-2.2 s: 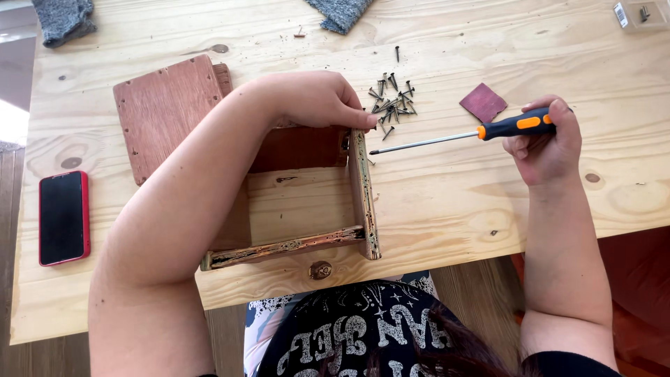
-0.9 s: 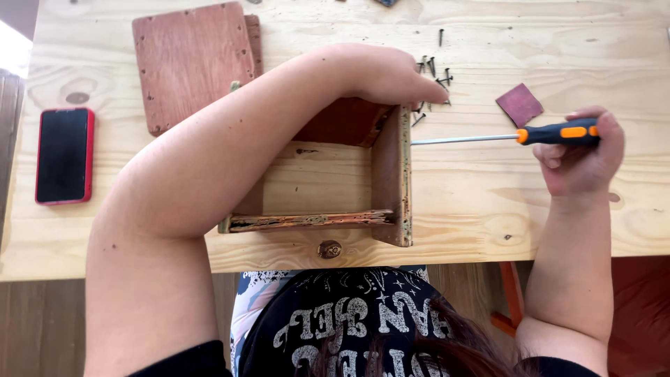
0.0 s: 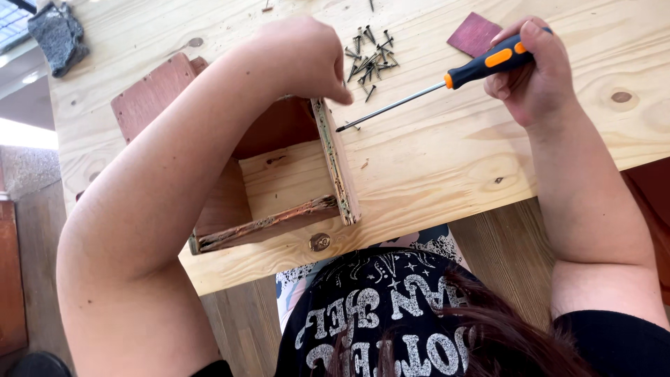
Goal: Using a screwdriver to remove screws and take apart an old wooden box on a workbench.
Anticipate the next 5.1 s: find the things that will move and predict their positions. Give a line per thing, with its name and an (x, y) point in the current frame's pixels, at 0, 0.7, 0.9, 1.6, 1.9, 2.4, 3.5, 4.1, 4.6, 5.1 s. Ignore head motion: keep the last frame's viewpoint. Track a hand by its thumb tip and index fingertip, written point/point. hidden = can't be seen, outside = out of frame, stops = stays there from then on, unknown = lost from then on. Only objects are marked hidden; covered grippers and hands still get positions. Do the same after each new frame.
black and orange screwdriver: (448, 81) (495, 70) (488, 125) (471, 130) (471, 130) (471, 130) (471, 130) (471, 130) (514, 113) hidden
open wooden box: (274, 176) (265, 166) (264, 168) (263, 165) (265, 161) (264, 160) (263, 160) (266, 162) (269, 161) (264, 154)
small metal screw: (354, 127) (354, 127) (354, 127) (354, 127) (354, 127) (354, 127) (354, 127) (353, 118) (377, 154) hidden
left hand: (350, 104)/(329, 91) (343, 221)/(337, 193) (341, 222)/(333, 194) (350, 222)/(335, 198) (344, 217)/(335, 201) (342, 210)/(340, 199) (354, 220)/(345, 201) (352, 225)/(348, 203) (355, 221)/(347, 202) (354, 216)/(344, 198)
right hand: (523, 25)/(499, 44) (588, 64)/(558, 64) (540, 153)/(548, 137) (394, 284)/(376, 185) (427, 270)/(393, 165) (361, 227)/(363, 167) (355, 222)/(352, 165) (361, 121)/(371, 105) (391, 153)/(396, 154) (394, 253)/(379, 227)

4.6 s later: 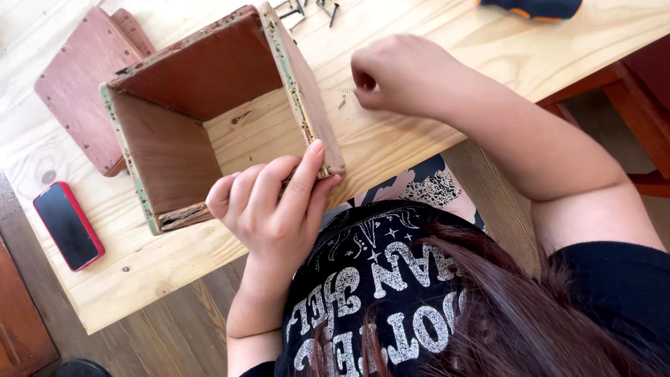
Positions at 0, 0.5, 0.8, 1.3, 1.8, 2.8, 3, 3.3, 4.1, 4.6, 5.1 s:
black and orange screwdriver: (502, 3) hidden hidden hidden hidden hidden hidden outside outside outside outside
open wooden box: (222, 120) (225, 102) (213, 107) (199, 111) (193, 122) (211, 117) (207, 116) (192, 130) (182, 135) (177, 135) (184, 135)
small metal screw: (349, 91) hidden hidden hidden hidden (337, 171) (339, 169) stops
left hand: (331, 169)/(318, 148) (329, 163)/(314, 145) (316, 157)/(312, 142) (314, 162)/(306, 138) (312, 170)/(306, 146) (327, 167)/(312, 147) (326, 166)/(311, 147) (316, 175)/(306, 154) (299, 181)/(301, 151) (299, 181)/(297, 148) (310, 174)/(305, 152)
right hand: (365, 89)/(371, 88) (385, 199)/(363, 173) (421, 200)/(400, 196) (399, 182)/(391, 170) (395, 186)/(388, 181) (342, 171)/(355, 167) (341, 172)/(354, 178) (355, 153)/(351, 122) outside outside outside

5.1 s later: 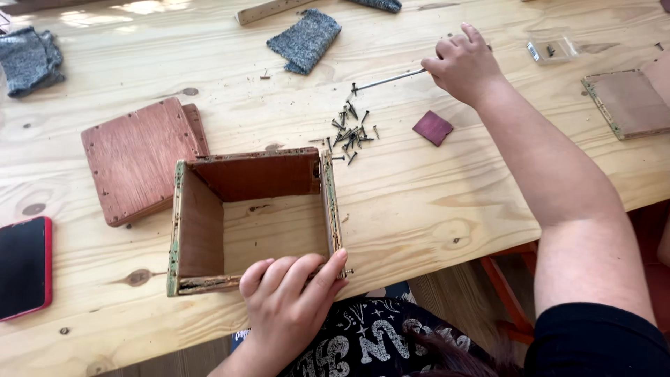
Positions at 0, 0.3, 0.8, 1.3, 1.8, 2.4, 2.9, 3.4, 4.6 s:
black and orange screwdriver: (431, 69) (444, 97) (450, 144) (457, 259) (447, 260) (447, 260) (452, 259) (453, 262) (447, 247)
open wooden box: (256, 220) (257, 223) (265, 222) (286, 216) (291, 212) (290, 212) (285, 213) stops
small dark screw: (355, 90) (362, 100) (401, 139) hidden hidden hidden hidden hidden hidden
left hand: (344, 274)/(343, 255) (345, 275)/(342, 256) (349, 273)/(345, 256) (358, 270)/(348, 253) (354, 265)/(343, 250) (352, 265)/(343, 249) (352, 266)/(345, 250) (350, 267)/(346, 249) (350, 272)/(345, 254)
right hand: (434, 67)/(433, 66) (457, 94)/(446, 93) (456, 143)/(438, 128) (467, 256)/(445, 254) (452, 265)/(430, 259) (452, 269)/(453, 252) (453, 280)/(462, 249) (476, 275)/(469, 250) (512, 224)/(492, 222)

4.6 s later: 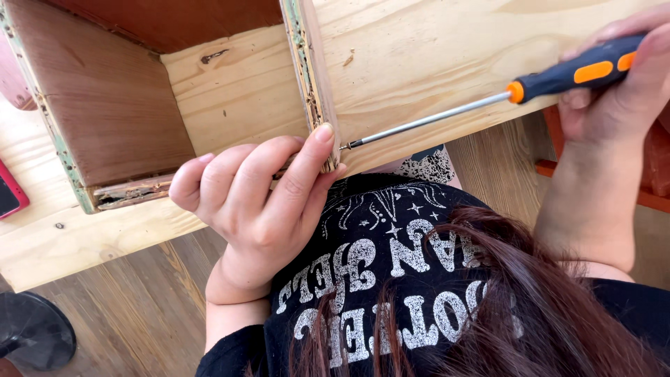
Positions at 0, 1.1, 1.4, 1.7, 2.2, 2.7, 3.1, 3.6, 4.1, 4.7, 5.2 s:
black and orange screwdriver: (514, 92) (515, 105) (516, 111) (515, 109) (516, 102) (509, 110) (510, 109) (503, 99) (512, 41) (506, 4) (506, 4)
open wooden box: (176, 73) (174, 72) (176, 69) (180, 69) (184, 67) (172, 67) (173, 63) (174, 71) (158, 105) (147, 106) (167, 80)
left hand: (332, 165)/(325, 130) (334, 171)/(327, 143) (335, 168)/(327, 141) (339, 171)/(327, 143) (340, 169)/(329, 143) (335, 172)/(327, 144) (335, 172)/(327, 144) (334, 170)/(326, 143) (327, 184)/(319, 141) (319, 189)/(315, 150) (335, 180)/(328, 133)
right hand: (667, 32)/(609, 34) outside/(610, 55) outside/(609, 68) outside/(609, 69) outside/(648, 17) outside/(599, 64) outside/(596, 50) (628, 63)/(593, 50) outside outside outside

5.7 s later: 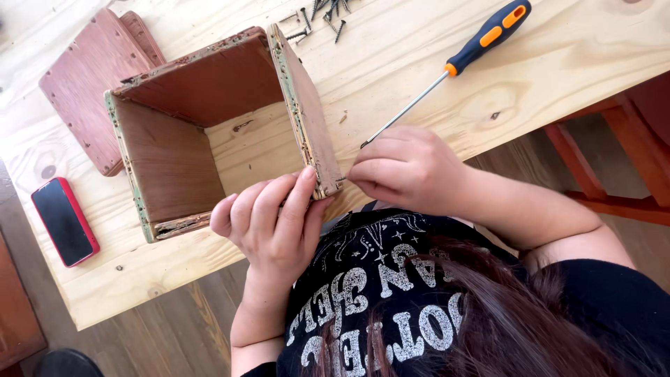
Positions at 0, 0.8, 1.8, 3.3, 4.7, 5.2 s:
black and orange screwdriver: (450, 70) (450, 70) (450, 85) (479, 133) (454, 96) (484, 98)
open wooden box: (222, 134) (206, 138) (202, 145) (216, 139) (212, 143) (213, 144)
small dark screw: (341, 179) (322, 191) (329, 193) (336, 189) stops
left hand: (325, 193)/(309, 173) (318, 194)/(306, 174) (312, 200)/(303, 181) (319, 200)/(306, 179) (328, 203)/(308, 184) (326, 200)/(307, 184)
right hand: (352, 174)/(353, 174) (341, 184)/(338, 166) (495, 80)/(493, 39) (554, 101)/(552, 87) (522, 32)/(513, 37) (571, 56)/(562, 41)

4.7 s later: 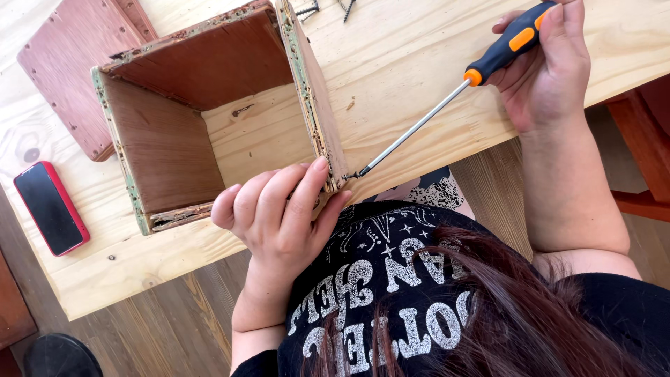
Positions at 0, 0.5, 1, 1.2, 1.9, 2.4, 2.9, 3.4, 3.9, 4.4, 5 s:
black and orange screwdriver: (472, 78) (503, 81) (496, 118) (499, 125) (505, 126) (530, 134) (514, 127) (507, 129) (504, 135) (506, 141) (499, 135)
left hand: (342, 187)/(320, 166) (340, 183)/(319, 166) (342, 182)/(320, 164) (341, 182)/(319, 164) (343, 183)/(319, 163) (341, 180)/(321, 163) (342, 182)/(321, 163) (341, 183)/(321, 163) (339, 181)/(321, 163) (337, 184)/(320, 165) (334, 187)/(306, 168)
right hand: (552, 8)/(541, 13) (603, 36)/(593, 19) (594, 87)/(594, 71) (601, 93)/(600, 76) (622, 99)/(622, 78) (664, 110)/(635, 84) (644, 104)/(638, 79) (623, 114)/(622, 76) (637, 97)/(592, 94) (640, 124)/(617, 78) (642, 96)/(572, 104)

